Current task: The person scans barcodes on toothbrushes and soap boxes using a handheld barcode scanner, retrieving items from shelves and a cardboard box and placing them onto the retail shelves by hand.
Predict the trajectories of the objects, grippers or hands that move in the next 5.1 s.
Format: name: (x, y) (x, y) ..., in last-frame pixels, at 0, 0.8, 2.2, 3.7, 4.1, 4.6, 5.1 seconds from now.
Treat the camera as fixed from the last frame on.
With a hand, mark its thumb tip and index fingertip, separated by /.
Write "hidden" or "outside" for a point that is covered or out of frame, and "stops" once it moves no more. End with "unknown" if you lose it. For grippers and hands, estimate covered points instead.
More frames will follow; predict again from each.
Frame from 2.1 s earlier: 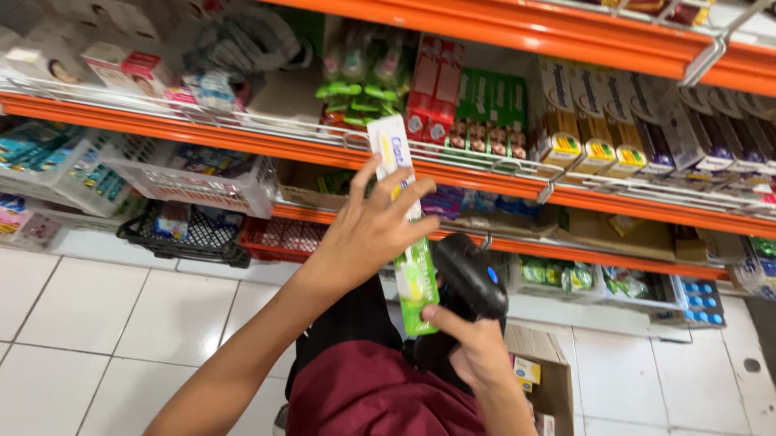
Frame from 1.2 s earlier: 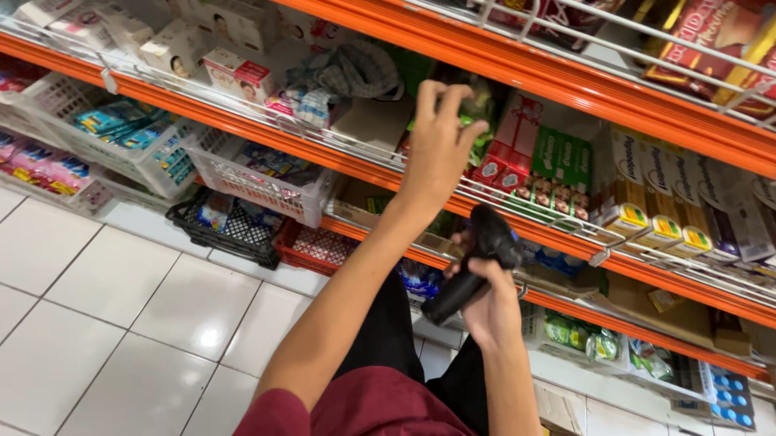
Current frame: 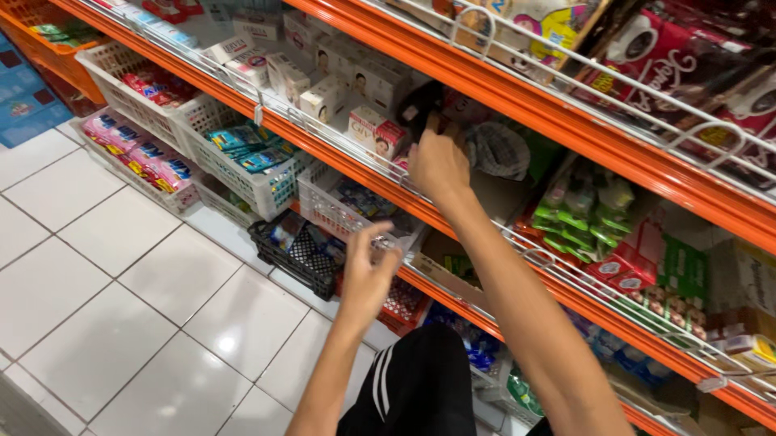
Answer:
black handheld barcode scanner: (421, 109) hidden hidden hidden (460, 160) (386, 117) (371, 106)
red Formula toothbrush pack: hidden hidden hidden outside outside (361, 323) (335, 322)
left hand: (398, 248)/(390, 224) (581, 435)/(586, 432) outside outside outside (372, 308)/(371, 294) (329, 305)/(328, 282)
right hand: (411, 149)/(432, 113) outside outside outside outside (364, 145)/(376, 111) (372, 141)/(392, 104)

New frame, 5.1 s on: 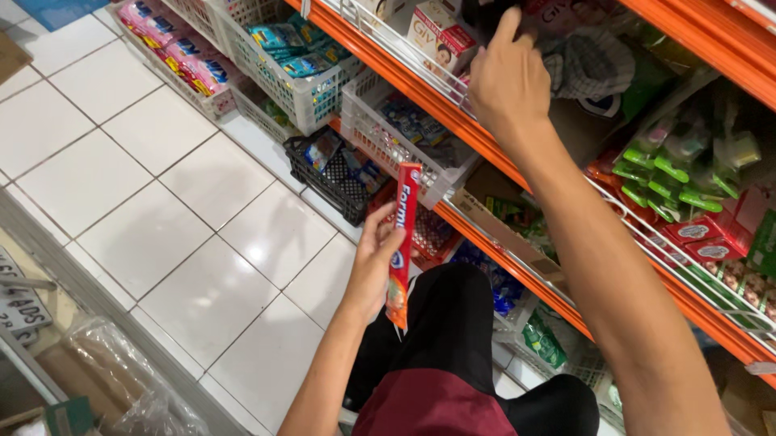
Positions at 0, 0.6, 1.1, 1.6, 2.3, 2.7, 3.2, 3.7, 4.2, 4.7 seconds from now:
black handheld barcode scanner: (487, 15) (613, 324) (592, 352) (585, 348) (596, 334) (595, 321) (633, 288) (625, 308) (465, 2) (482, 14)
red Formula toothbrush pack: (403, 247) (436, 268) (477, 278) (477, 280) (568, 276) (580, 260) (616, 228) hidden hidden hidden
left hand: (402, 229)/(399, 207) (444, 265)/(463, 232) (483, 280)/(502, 255) (487, 285)/(508, 256) (559, 323)/(530, 248) (573, 295)/(564, 234) (582, 261)/(596, 226) (618, 209)/(600, 183) (478, 229)/(470, 221) (470, 235)/(469, 225)
right hand: (481, 58)/(517, 14) outside/(578, 359) (566, 377)/(549, 349) (550, 380)/(546, 350) (549, 345)/(558, 321) (565, 316)/(567, 302) (622, 274)/(608, 269) (595, 344)/(606, 306) (462, 54)/(484, 23) (466, 62)/(502, 8)

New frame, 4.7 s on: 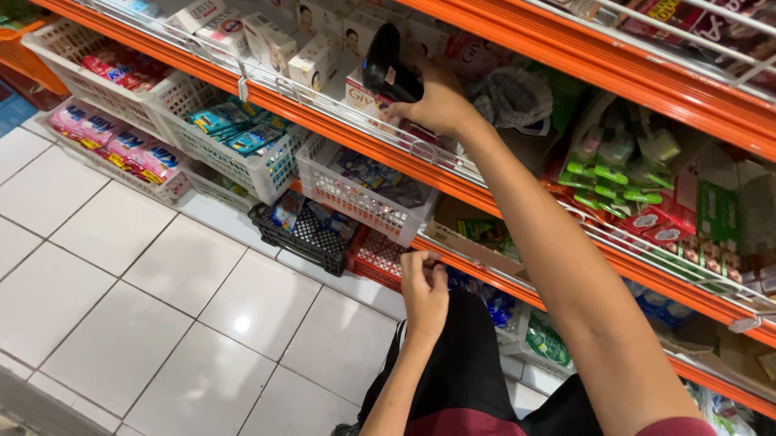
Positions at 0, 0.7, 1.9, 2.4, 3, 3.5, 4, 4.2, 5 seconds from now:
black handheld barcode scanner: (390, 67) hidden hidden hidden hidden hidden hidden (301, 7) (301, 7)
open cardboard box of soaps: outside outside outside outside outside outside outside outside (39, 353)
left hand: (439, 267)/(436, 258) (560, 352)/(574, 347) outside/(514, 405) outside/(511, 424) outside/(548, 430) outside outside outside outside
right hand: (389, 112)/(406, 59) (648, 427)/(664, 411) outside outside outside outside outside outside (287, 217)/(286, 206)

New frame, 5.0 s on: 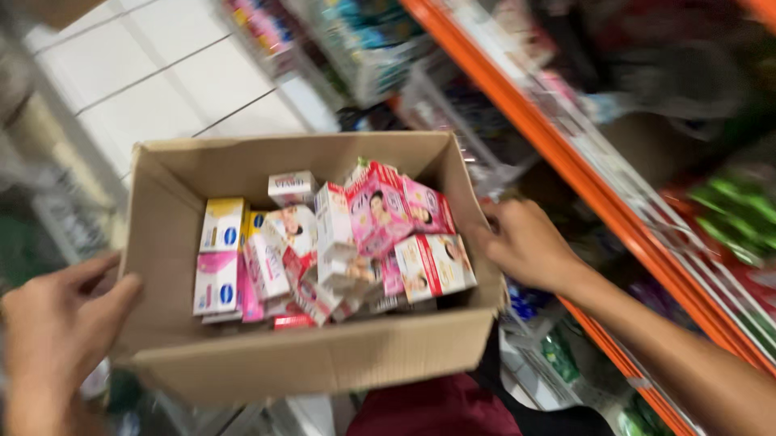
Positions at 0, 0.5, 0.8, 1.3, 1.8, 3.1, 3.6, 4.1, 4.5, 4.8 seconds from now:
open cardboard box of soaps: (313, 260) (266, 226) (261, 227) (226, 194) (224, 143) (224, 135) (224, 135) (224, 135) (232, 173) (211, 202)
small pinkish-brown stool: (355, 415) (355, 415) (355, 415) (355, 415) (355, 415) (311, 360) (280, 267) (252, 237) (223, 219) (223, 219)
left hand: (135, 283)/(118, 258) (207, 284)/(196, 282) (220, 298)/(206, 293) (182, 279)/(173, 278) (202, 238)/(187, 235) (348, 316)/(343, 339) (307, 243)/(299, 262) (281, 240)/(278, 244) (277, 215)/(276, 211) (304, 199)/(306, 189)
right hand: (473, 231)/(469, 217) (355, 200)/(360, 201) (339, 221)/(341, 210) (304, 178)/(306, 180) (300, 148)/(295, 143) (403, 170)/(395, 157) (345, 94)/(336, 85) (325, 78)/(320, 71) (448, 73)/(444, 58) (539, 129)/(555, 108)

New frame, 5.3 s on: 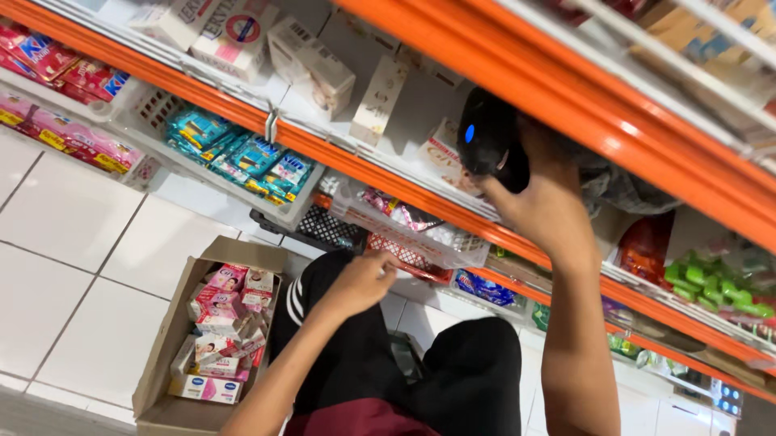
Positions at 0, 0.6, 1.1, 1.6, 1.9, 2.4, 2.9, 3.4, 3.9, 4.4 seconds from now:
black handheld barcode scanner: (491, 137) (455, 89) (234, 166) (122, 179) (181, 205) (359, 245) (616, 342) (617, 331) (606, 340) (546, 318)
white and red Giv soap box: (257, 288) (257, 288) (257, 288) (195, 218) (213, 233) (299, 282) (515, 315) (514, 308) (516, 309) (427, 277)
grey checkered cloth: (624, 188) (624, 188) (624, 188) (624, 188) (624, 188) (624, 188) (624, 134) (610, 136) (648, 152) (672, 170)
left hand: (393, 270)/(395, 265) (422, 288)/(421, 288) (256, 246)/(260, 241) (213, 224)/(199, 219) (217, 237)/(202, 231) (275, 286)/(290, 255) (535, 163)/(584, 85) (622, 79)/(625, 56) (622, 145)/(630, 98) (438, 289)/(439, 223)
right hand: (476, 174)/(514, 119) (469, 137)/(490, 92) (296, 205)/(303, 173) (184, 226)/(173, 192) (211, 247)/(208, 236) (330, 269)/(341, 255) (537, 323)/(548, 293) (538, 312)/(546, 287) (544, 309)/(543, 286) (497, 293)/(503, 272)

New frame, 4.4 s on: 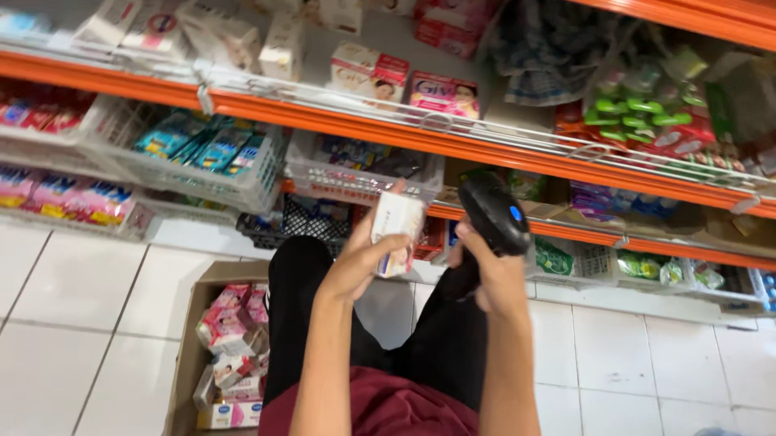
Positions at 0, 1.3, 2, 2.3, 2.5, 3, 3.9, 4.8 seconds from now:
black handheld barcode scanner: (489, 224) (441, 241) (518, 214) (525, 160) (503, 118) (468, 65) (341, 211) (229, 246)
white and red Giv soap box: (396, 233) (384, 234) (449, 199) (458, 146) (452, 90) (399, 58) hidden hidden
white and red Giv soap box: (369, 76) (369, 76) (369, 76) (386, 91) (394, 101) (382, 85) stops
left hand: (410, 242)/(403, 187) (365, 256)/(376, 183) (373, 114)/(363, 72) (391, 107)/(388, 64) (382, 112)/(393, 79) (367, 70)/(387, 22) (295, 215)/(293, 202) (205, 283)/(149, 288)
right hand: (465, 233)/(469, 215) (430, 240)/(428, 222) (469, 224)/(493, 192) (472, 172)/(497, 157) (466, 134)/(511, 111) (456, 95)/(475, 69) (319, 228)/(322, 218) (216, 266)/(216, 257)

